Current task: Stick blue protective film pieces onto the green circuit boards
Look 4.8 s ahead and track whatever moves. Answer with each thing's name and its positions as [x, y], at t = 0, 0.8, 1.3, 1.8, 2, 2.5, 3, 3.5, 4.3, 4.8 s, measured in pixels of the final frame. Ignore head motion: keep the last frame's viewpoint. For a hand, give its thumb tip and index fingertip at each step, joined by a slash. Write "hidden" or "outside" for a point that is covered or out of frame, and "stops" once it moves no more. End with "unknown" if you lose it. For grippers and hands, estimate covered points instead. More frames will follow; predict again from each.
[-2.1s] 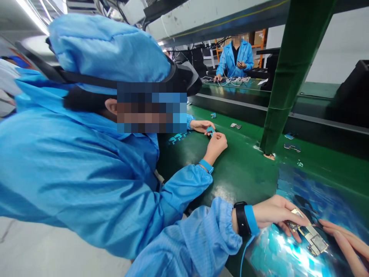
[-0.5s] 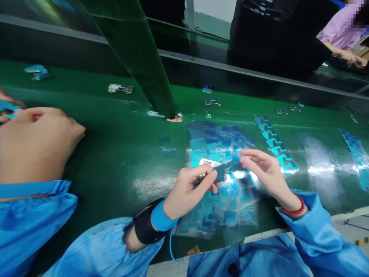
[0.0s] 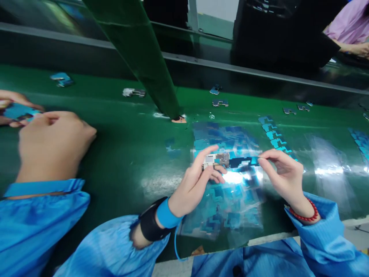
circuit board with silver shields: [216, 161] [222, 168] [226, 167] [229, 171] stops
blue protective film piece: [243, 162] [242, 160] [236, 167] [231, 173] stops
left hand: [215, 165]/[218, 154] [223, 168]/[226, 159] [222, 170]/[225, 158] [221, 182]/[231, 161] [223, 184]/[232, 162] [217, 179]/[231, 162] [218, 180]/[231, 162] [221, 179]/[232, 162] [226, 179]/[232, 163] [227, 179]/[233, 162]
right hand: [259, 162]/[258, 164] [260, 159]/[259, 159] [250, 165]/[250, 164] [243, 170]/[244, 167] [243, 168]/[243, 167] stops

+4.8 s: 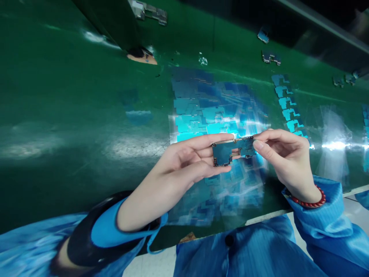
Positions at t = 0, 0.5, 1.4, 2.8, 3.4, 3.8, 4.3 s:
blue protective film piece: [234, 149] [233, 149] [234, 148] [236, 148] [234, 146] [230, 143] [234, 144]
left hand: [233, 163]/[242, 137] [232, 162]/[241, 160] [231, 153]/[238, 136] [231, 154]/[234, 139] [223, 147]/[230, 131] [217, 138]/[225, 125] [228, 144]/[231, 130]
right hand: [254, 144]/[255, 141] [253, 144]/[254, 141] [252, 145]/[255, 143] [254, 143]/[257, 141] [257, 139]/[246, 143] [250, 150]/[243, 145] [251, 149]/[247, 148]

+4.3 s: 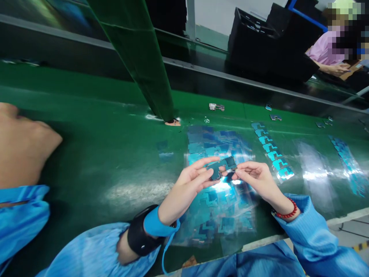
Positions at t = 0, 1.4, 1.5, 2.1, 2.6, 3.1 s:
circuit board with silver shields: [221, 168] [243, 162] [249, 136] [259, 111] stops
blue protective film piece: [221, 167] [243, 162] [248, 135] [259, 111] stops
circuit board with silver shields: [217, 107] [217, 107] [217, 107] [223, 107] [227, 107] [193, 148]
left hand: [219, 169]/[223, 161] [236, 200]/[235, 192] [232, 194]/[231, 187] [217, 185]/[225, 177] [210, 164]/[209, 152] [194, 148]/[194, 150]
right hand: [236, 172]/[235, 173] [245, 147]/[245, 153] [252, 129]/[250, 132] unknown

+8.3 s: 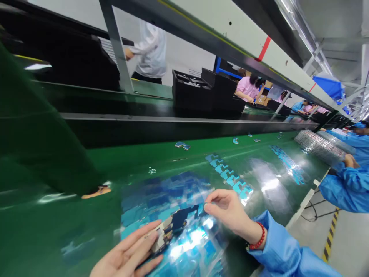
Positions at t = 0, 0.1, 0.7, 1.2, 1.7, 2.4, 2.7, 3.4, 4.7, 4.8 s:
blue protective film piece: [187, 215] [185, 222] [187, 222] [184, 231] [183, 232] [184, 233] [183, 232] [183, 232] [179, 232] [179, 232]
right hand: [202, 210]/[205, 209] [201, 213]/[205, 211] [199, 216]/[201, 212] [198, 222]/[199, 218] [198, 222]/[197, 219] stops

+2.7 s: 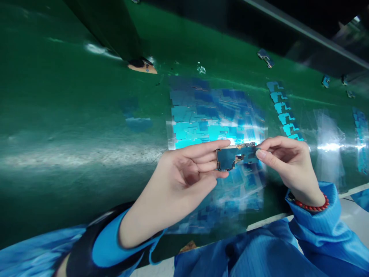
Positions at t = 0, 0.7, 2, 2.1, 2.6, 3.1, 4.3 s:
circuit board with silver shields: [236, 156] [236, 156] [236, 156] [236, 156] [234, 156] [232, 157] [228, 151]
blue protective film piece: [237, 156] [237, 156] [236, 155] [236, 155] [234, 155] [232, 156] [228, 150]
left hand: [228, 173]/[236, 143] [229, 172]/[235, 143] [231, 169]/[231, 145] [230, 169]/[231, 143] [231, 166]/[230, 144] [230, 163]/[227, 147] [228, 155]/[222, 143]
right hand: [255, 154]/[259, 152] [255, 154]/[258, 152] [254, 154]/[257, 152] [254, 154]/[257, 153] [252, 154]/[255, 154] [251, 156]/[254, 155] [252, 154]/[247, 147]

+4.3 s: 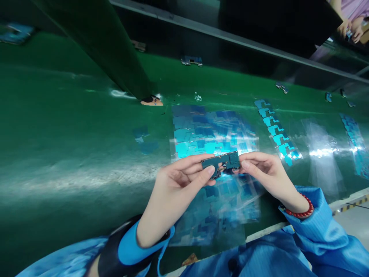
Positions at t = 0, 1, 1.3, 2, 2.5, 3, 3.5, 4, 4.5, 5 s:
circuit board with silver shields: [220, 164] [215, 162] [217, 166] [61, 87] [81, 85] [82, 86] [66, 93] [225, 117] [246, 74] [242, 72]
blue protective film piece: [220, 163] [215, 163] [217, 167] [61, 87] [81, 85] [82, 86] [66, 93] [225, 117] [246, 74] [242, 72]
copper-colored circuit board: [138, 46] [138, 46] [138, 46] [138, 46] [138, 46] [138, 46] [138, 46] [138, 46] [138, 46] [172, 28]
left hand: [219, 168]/[215, 158] [226, 177]/[222, 179] [229, 181]/[226, 176] [91, 94]/[100, 105] [98, 94]/[109, 101] [101, 93]/[110, 107] [91, 96]/[107, 107] [206, 143]/[206, 140] [196, 144]/[199, 147] [189, 143]/[194, 147]
right hand: [241, 165]/[237, 160] [229, 188]/[231, 154] [232, 179]/[230, 153] [233, 163]/[231, 151] [234, 160]/[232, 150] [233, 159]/[232, 151] [233, 159]/[231, 152] [223, 121]/[227, 129] [250, 69]/[249, 66] [201, 63]/[203, 57]

